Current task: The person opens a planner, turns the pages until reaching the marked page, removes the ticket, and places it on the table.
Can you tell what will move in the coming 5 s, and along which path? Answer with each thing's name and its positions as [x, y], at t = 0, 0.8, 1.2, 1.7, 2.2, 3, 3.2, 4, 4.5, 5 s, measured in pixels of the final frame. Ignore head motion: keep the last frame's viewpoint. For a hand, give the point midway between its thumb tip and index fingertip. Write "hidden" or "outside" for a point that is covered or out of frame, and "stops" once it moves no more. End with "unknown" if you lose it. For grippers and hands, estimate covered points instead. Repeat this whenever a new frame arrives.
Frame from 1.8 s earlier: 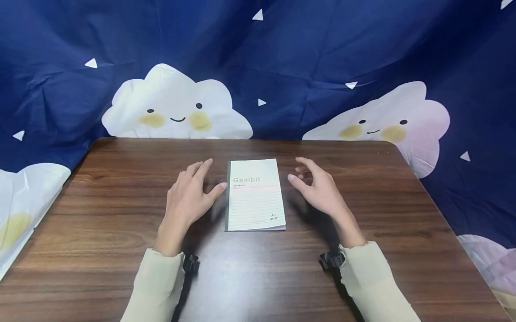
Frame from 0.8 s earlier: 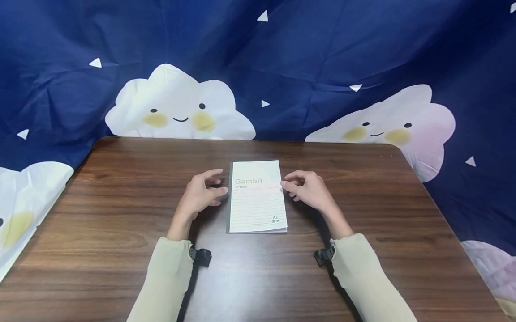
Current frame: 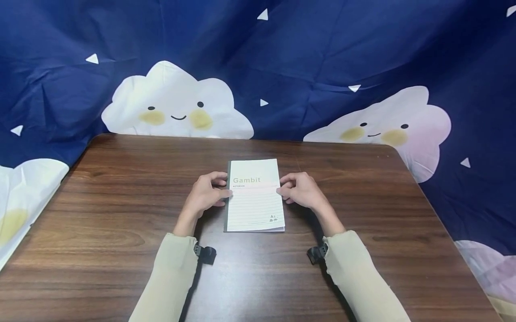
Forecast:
white Gambit notebook: [254, 195] [254, 194] [254, 193] [252, 191] [251, 193] [247, 198] [245, 198] [245, 198] [241, 192] [233, 190]
left hand: [236, 184] [237, 183] [236, 184] [230, 177] [226, 173] [228, 169] [231, 170] [230, 170] [216, 167] [200, 165]
right hand: [284, 187] [285, 187] [282, 177] [269, 166] [253, 166] [233, 174] [231, 176] [229, 179] [247, 171] [262, 169]

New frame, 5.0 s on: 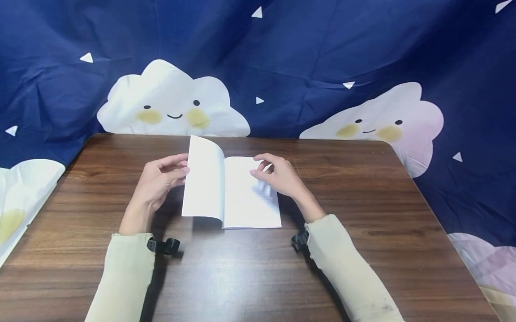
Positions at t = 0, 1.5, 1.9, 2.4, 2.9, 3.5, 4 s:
left hand: [196, 164] [185, 169] stops
right hand: [258, 166] [271, 163] [270, 164] [273, 162] [274, 159] [274, 154] [275, 154]

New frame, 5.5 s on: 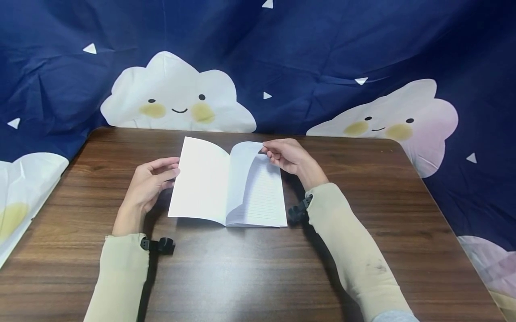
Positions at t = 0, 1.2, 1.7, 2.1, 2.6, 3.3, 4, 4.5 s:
right hand: [270, 146] [238, 142] [221, 145] [216, 146] [211, 143] [232, 137] [254, 139] [264, 142]

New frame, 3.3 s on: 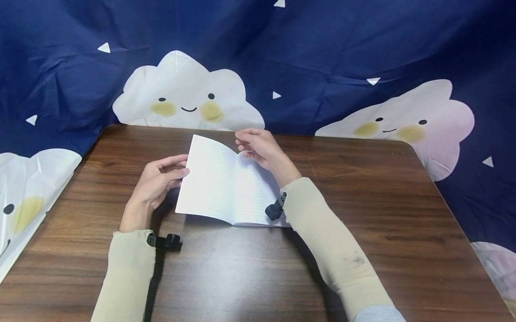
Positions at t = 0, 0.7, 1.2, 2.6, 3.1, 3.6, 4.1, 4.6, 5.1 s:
right hand: [241, 137] [263, 138] [273, 142] [284, 156] [283, 156] [284, 157] [285, 152] stops

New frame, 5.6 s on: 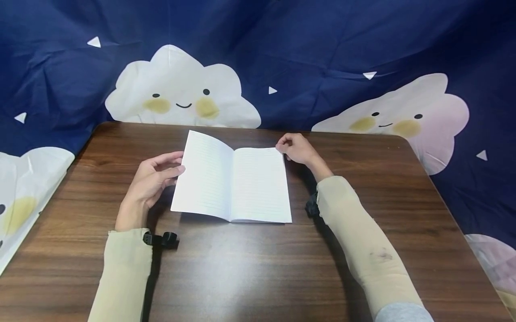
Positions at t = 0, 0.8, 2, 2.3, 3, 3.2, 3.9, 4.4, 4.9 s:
right hand: [283, 147] [282, 145] [266, 137] [262, 137] [249, 137] [246, 138] [227, 138] [222, 140] [223, 137]

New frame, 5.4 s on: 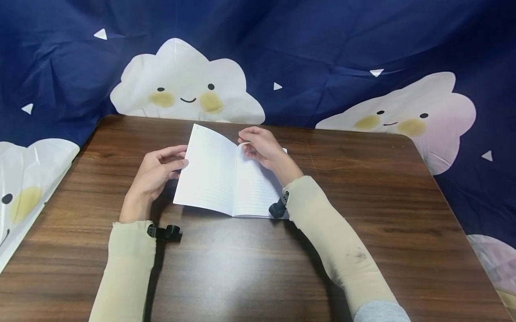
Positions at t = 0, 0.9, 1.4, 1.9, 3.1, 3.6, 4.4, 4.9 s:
right hand: [245, 134] [271, 138] [279, 138] [282, 142] [282, 150] [282, 146] stops

